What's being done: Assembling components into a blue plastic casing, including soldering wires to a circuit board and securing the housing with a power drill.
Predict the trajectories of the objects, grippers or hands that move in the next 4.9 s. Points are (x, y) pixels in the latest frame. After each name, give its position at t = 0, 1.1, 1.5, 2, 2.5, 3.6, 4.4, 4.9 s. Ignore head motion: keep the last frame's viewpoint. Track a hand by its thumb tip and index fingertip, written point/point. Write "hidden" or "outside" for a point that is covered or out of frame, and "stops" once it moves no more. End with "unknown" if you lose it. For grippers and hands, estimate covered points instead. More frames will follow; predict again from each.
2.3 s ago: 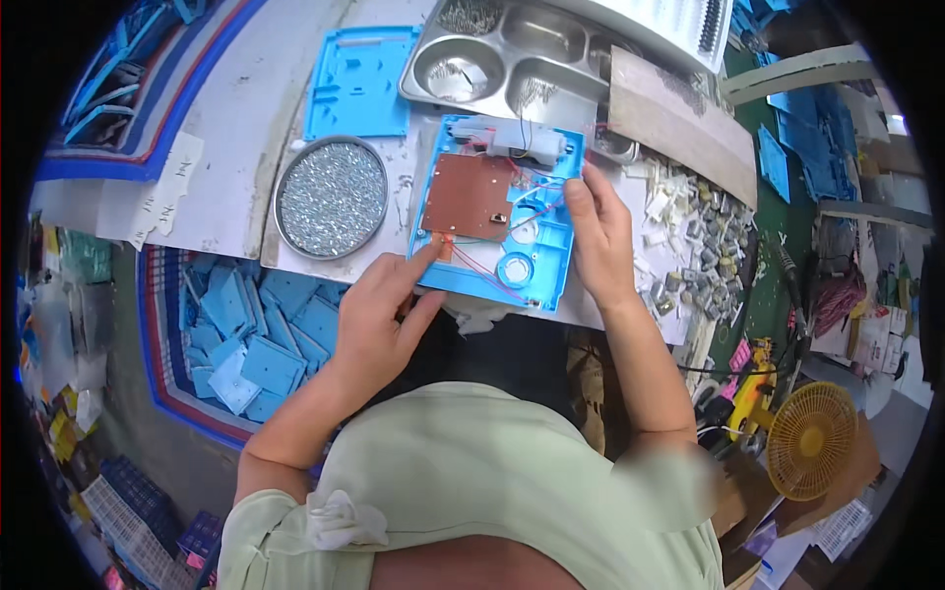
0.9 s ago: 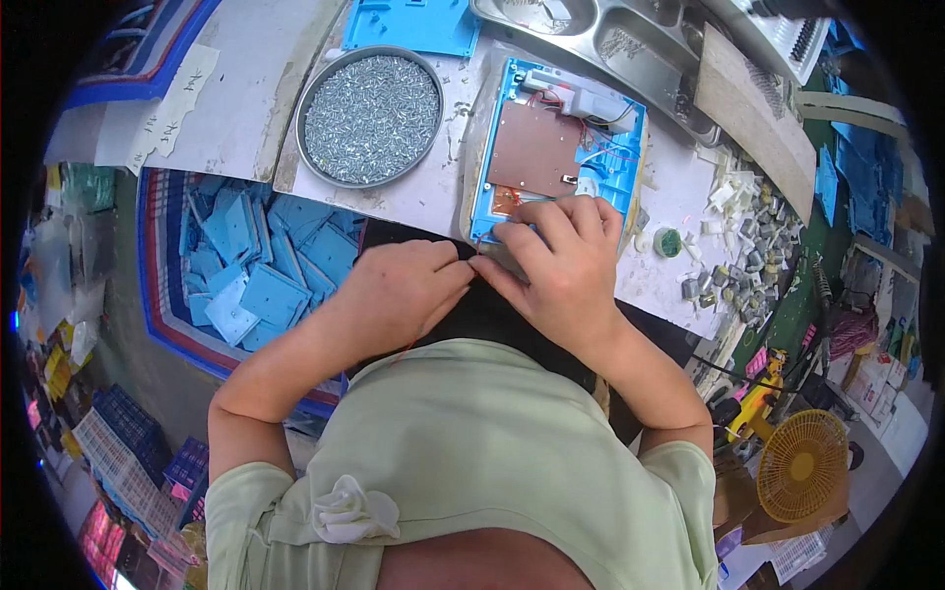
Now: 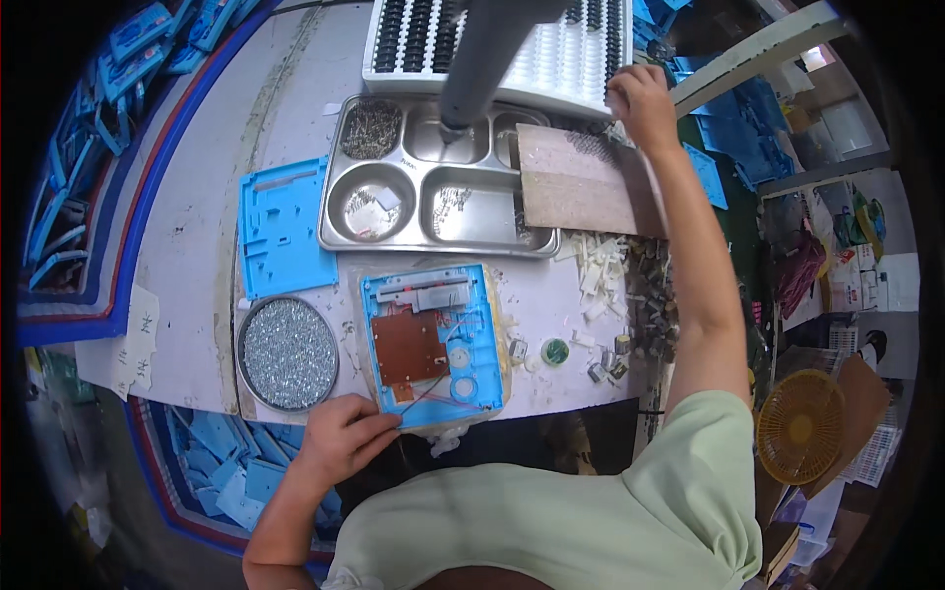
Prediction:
white plastic latch piece: hidden hidden hidden (622, 315) (550, 265) (465, 428) (550, 416) (544, 424)
small metal coil spring: hidden hidden hidden hidden hidden (441, 412) (523, 418) (513, 433)
left hand: (391, 435)/(395, 420) (392, 428)/(394, 412) (377, 428)/(380, 409) (467, 188)/(458, 181) (470, 159)/(461, 162) (421, 408)/(417, 405) (467, 325)/(463, 313) (460, 321)/(492, 284)
right hand: (615, 92)/(614, 86) (479, 387)/(466, 376) (592, 340)/(591, 322) (607, 319)/(619, 289) (537, 244)/(523, 241) (463, 431)/(474, 421) (554, 429)/(531, 404) (543, 441)/(525, 416)

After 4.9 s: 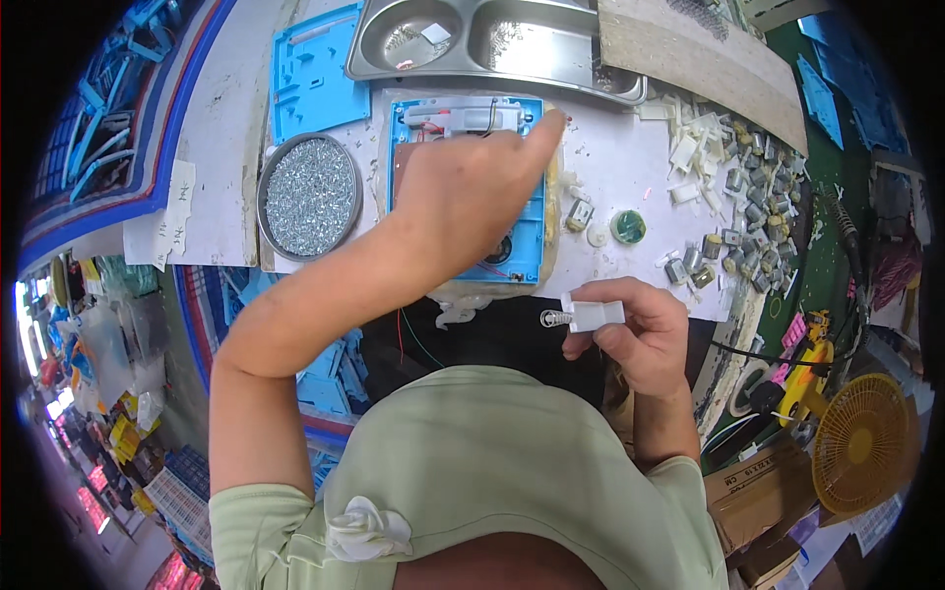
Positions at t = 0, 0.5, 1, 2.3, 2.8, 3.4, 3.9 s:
white plastic latch piece: (594, 314) (586, 250) (528, 210) (514, 208) stops
small metal coil spring: (552, 317) (547, 243) (496, 205) hidden hidden hidden hidden
small silver motor: hidden hidden hidden (701, 161) (692, 286) (714, 276) (652, 224)
left hand: (510, 165)/(553, 122) (486, 171)/(496, 128) (467, 178)/(458, 152) (504, 240)/(510, 192) (689, 271)/(680, 250) (710, 32)/(695, 23) (760, 83)/(750, 73)
right hand: (589, 338)/(572, 298) (591, 268)/(603, 234) (552, 227)/(554, 203) (694, 183)/(708, 172) (661, 321)/(703, 227) (690, 307)/(715, 240) (654, 249)/(653, 205)

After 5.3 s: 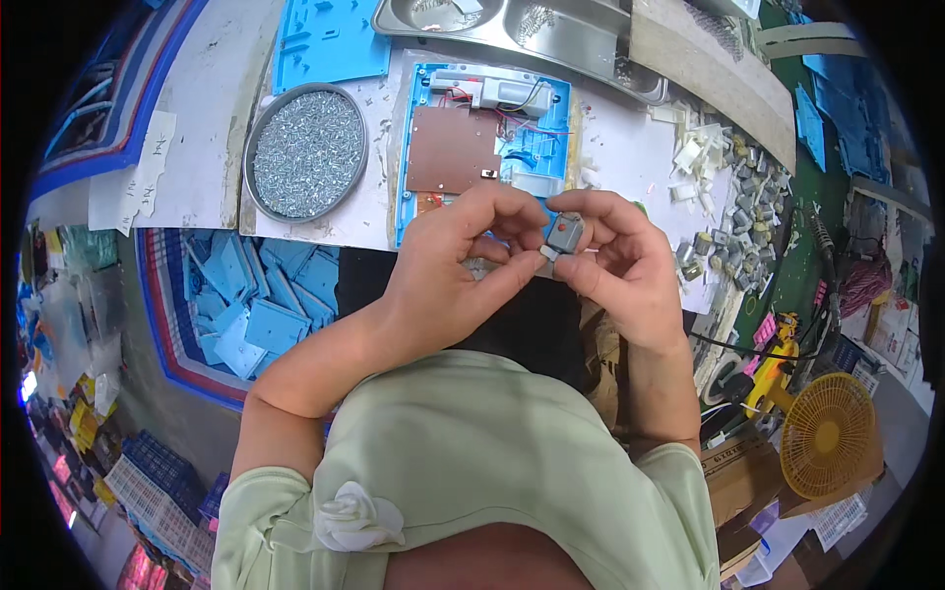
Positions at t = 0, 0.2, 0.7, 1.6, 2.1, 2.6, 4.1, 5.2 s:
small silver motor: (564, 233) (571, 235) (568, 236) (544, 270) (606, 225) (656, 227) (545, 146) (544, 155)
left hand: (531, 261)/(535, 219) (534, 261)/(535, 226) (531, 264)/(529, 218) (514, 266)/(515, 255) (503, 171)/(497, 140) (493, 199)/(510, 180) (456, 181)/(481, 161) (523, 125)/(535, 104)
right hand: (555, 260)/(550, 200) (558, 260)/(559, 196) (561, 267)/(551, 202) (538, 286)/(561, 266) (598, 240)/(612, 215) (640, 240)/(668, 210) (544, 165)/(550, 135) (550, 139)/(559, 132)

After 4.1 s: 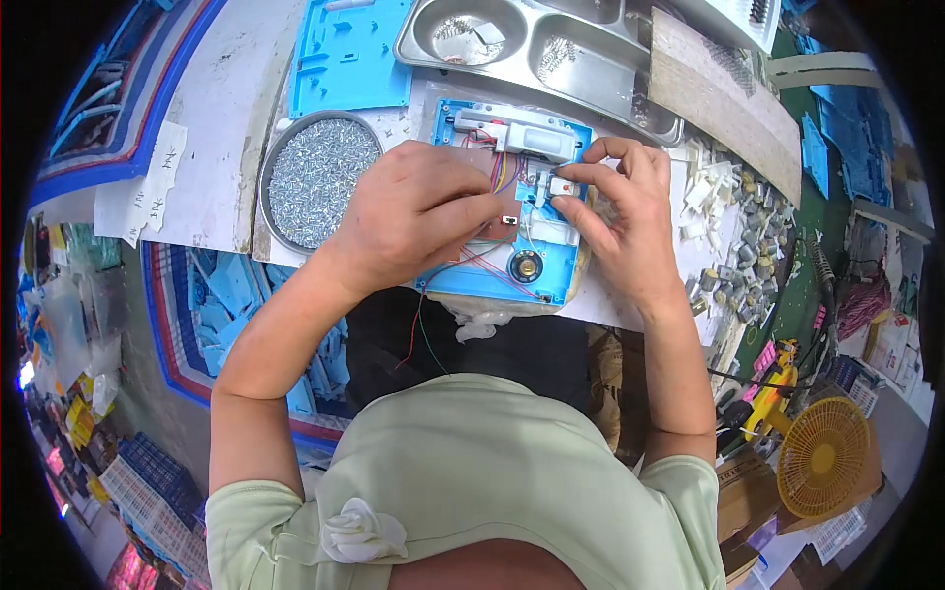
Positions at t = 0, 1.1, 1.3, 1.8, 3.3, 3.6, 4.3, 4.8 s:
black-handled soldering iron: (827, 280) (827, 280) (827, 280) (827, 280) (659, 285) (652, 279) (656, 278) (666, 276)
left hand: (477, 221)/(504, 206) (547, 171)/(559, 150) (546, 173)/(553, 157) (552, 194)/(564, 185) (542, 204)/(550, 194) (542, 205)/(550, 194) (542, 203)/(552, 194) (533, 202)/(556, 190)
right hand: (561, 205)/(568, 176) (570, 183)/(580, 177) (566, 180)/(578, 173) (818, 315)/(818, 308) (641, 314)/(666, 299) (637, 310)/(662, 295) (641, 308)/(666, 293) (651, 307)/(676, 292)

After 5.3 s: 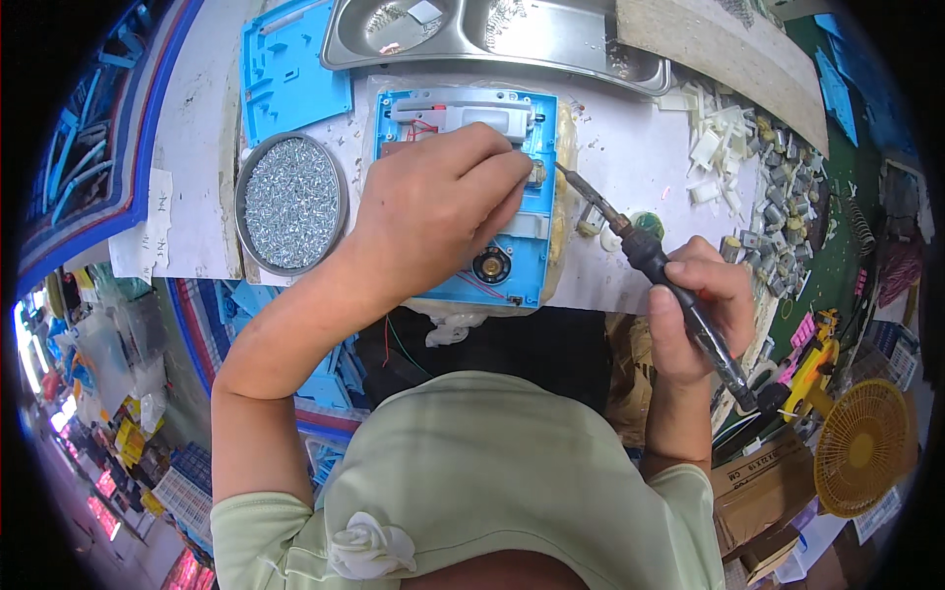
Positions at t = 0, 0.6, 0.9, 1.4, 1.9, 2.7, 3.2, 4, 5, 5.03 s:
black-handled soldering iron: (647, 255) (631, 251) (629, 254) (638, 256) (650, 251) (690, 224) (493, 65) (527, 73) (572, 236) (571, 236)
right hand: (644, 285)/(676, 267) (630, 279)/(660, 260) (626, 282)/(656, 263) (637, 286)/(665, 270) (648, 283)/(678, 264) (682, 263)/(716, 234) (475, 135)/(471, 36) (494, 144)/(513, 64) (566, 258)/(576, 244) (565, 257)/(575, 243)

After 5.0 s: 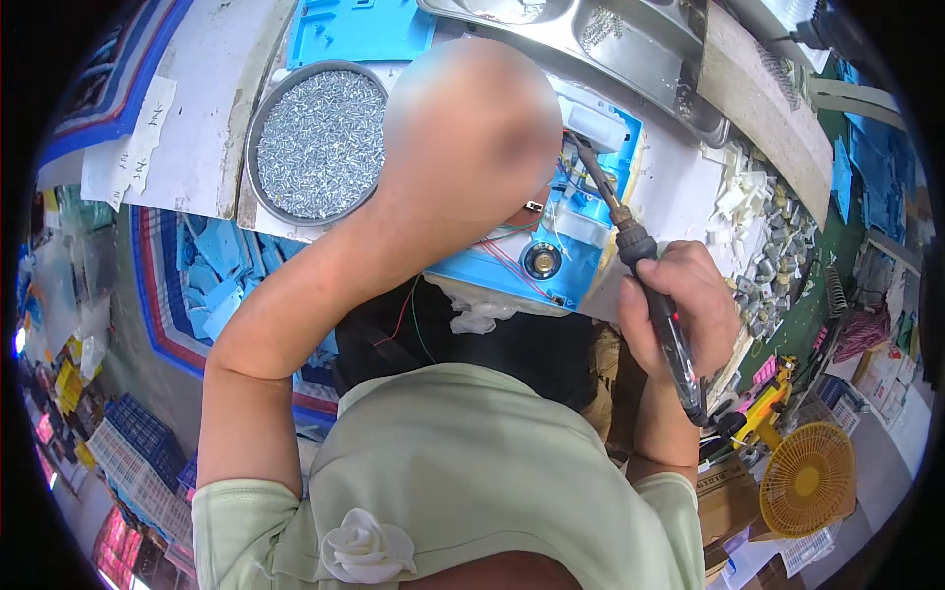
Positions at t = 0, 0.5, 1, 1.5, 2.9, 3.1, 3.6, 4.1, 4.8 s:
black-handled soldering iron: (639, 254) (637, 250) (649, 255) (636, 242) (647, 240) (651, 246) (659, 249) (641, 234) (643, 241)
right hand: (617, 269)/(648, 261) (617, 266)/(633, 267) (629, 273)/(655, 261) (622, 262)/(644, 242) (631, 262)/(660, 238) (633, 268)/(662, 243) (641, 270)/(671, 250) (625, 255)/(653, 234) (627, 264)/(655, 242)

